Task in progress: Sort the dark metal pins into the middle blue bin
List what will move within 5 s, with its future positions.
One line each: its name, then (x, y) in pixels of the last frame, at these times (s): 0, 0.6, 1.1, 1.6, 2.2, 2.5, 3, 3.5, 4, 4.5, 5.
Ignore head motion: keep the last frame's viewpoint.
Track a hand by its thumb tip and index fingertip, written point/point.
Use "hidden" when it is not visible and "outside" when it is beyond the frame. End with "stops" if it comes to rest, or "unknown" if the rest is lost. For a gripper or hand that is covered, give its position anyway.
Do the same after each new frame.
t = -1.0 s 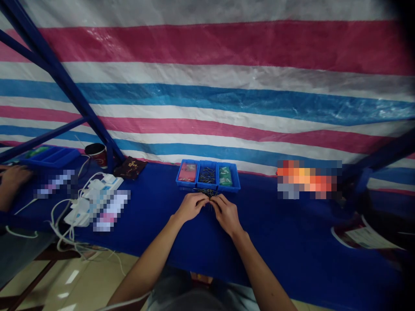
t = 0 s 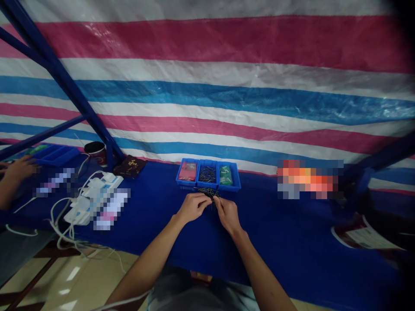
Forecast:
right hand: (215, 198)/(218, 210) (215, 200)/(210, 201) (214, 199)/(215, 210) (214, 199)/(210, 201) (214, 200)/(211, 199) (215, 200)/(211, 201) (216, 199)/(213, 203) (215, 200)/(213, 195) (216, 199)/(213, 201) (217, 198)/(219, 208) (225, 192)/(222, 190)

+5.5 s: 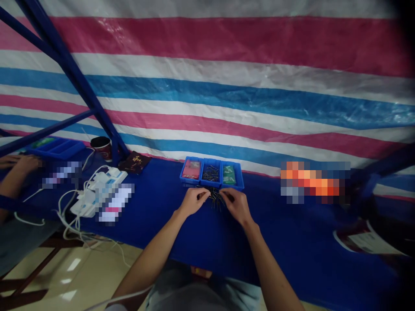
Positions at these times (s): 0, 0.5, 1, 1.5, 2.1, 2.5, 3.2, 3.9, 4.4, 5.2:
left hand: (210, 193)/(210, 197) (210, 194)/(210, 198) (210, 194)/(210, 198) (211, 195)/(212, 196) (214, 199)/(215, 198) (215, 201)/(216, 198) (213, 199)/(214, 203) stops
right hand: (222, 193)/(219, 193) (220, 205)/(218, 201) (220, 205)/(219, 205) (221, 200)/(222, 201) (217, 199)/(216, 197) (218, 199)/(216, 198) (217, 200)/(213, 199) (218, 199)/(215, 203) (219, 199)/(215, 197) (218, 200)/(215, 201)

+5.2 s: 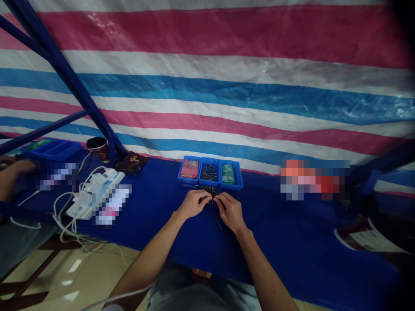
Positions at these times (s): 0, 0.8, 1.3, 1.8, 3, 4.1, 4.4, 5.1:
right hand: (216, 199)/(213, 200) (217, 197)/(222, 208) (217, 198)/(214, 199) (218, 197)/(215, 200) (217, 198)/(214, 200) stops

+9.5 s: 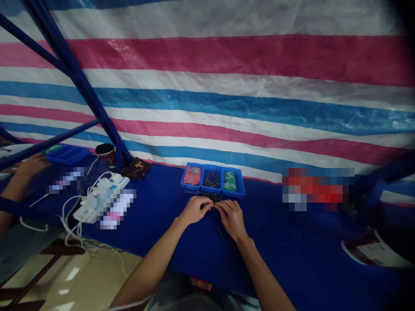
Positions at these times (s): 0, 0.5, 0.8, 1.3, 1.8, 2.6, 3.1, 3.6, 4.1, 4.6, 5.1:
single dark metal pin: (220, 232) (220, 232) (220, 232) (220, 232) (220, 232) (220, 232) (220, 232) (219, 232) (218, 232) (212, 197) hidden
left hand: (213, 204)/(213, 209) (213, 204)/(213, 208) (213, 204)/(214, 208) (212, 203)/(213, 206) (212, 203)/(213, 205) (210, 199)/(211, 202) (207, 195)/(208, 198) (208, 195)/(209, 199) (208, 196)/(209, 199) (210, 198)/(212, 200) (212, 200)/(211, 205)
right hand: (218, 206)/(213, 205) (218, 205)/(215, 207) (218, 205)/(217, 210) (219, 205)/(217, 205) (219, 205)/(217, 205) (222, 204)/(219, 204) (222, 181)/(221, 180) (217, 229)/(225, 232) (222, 229)/(221, 238) (216, 197)/(211, 197) (216, 201)/(211, 201)

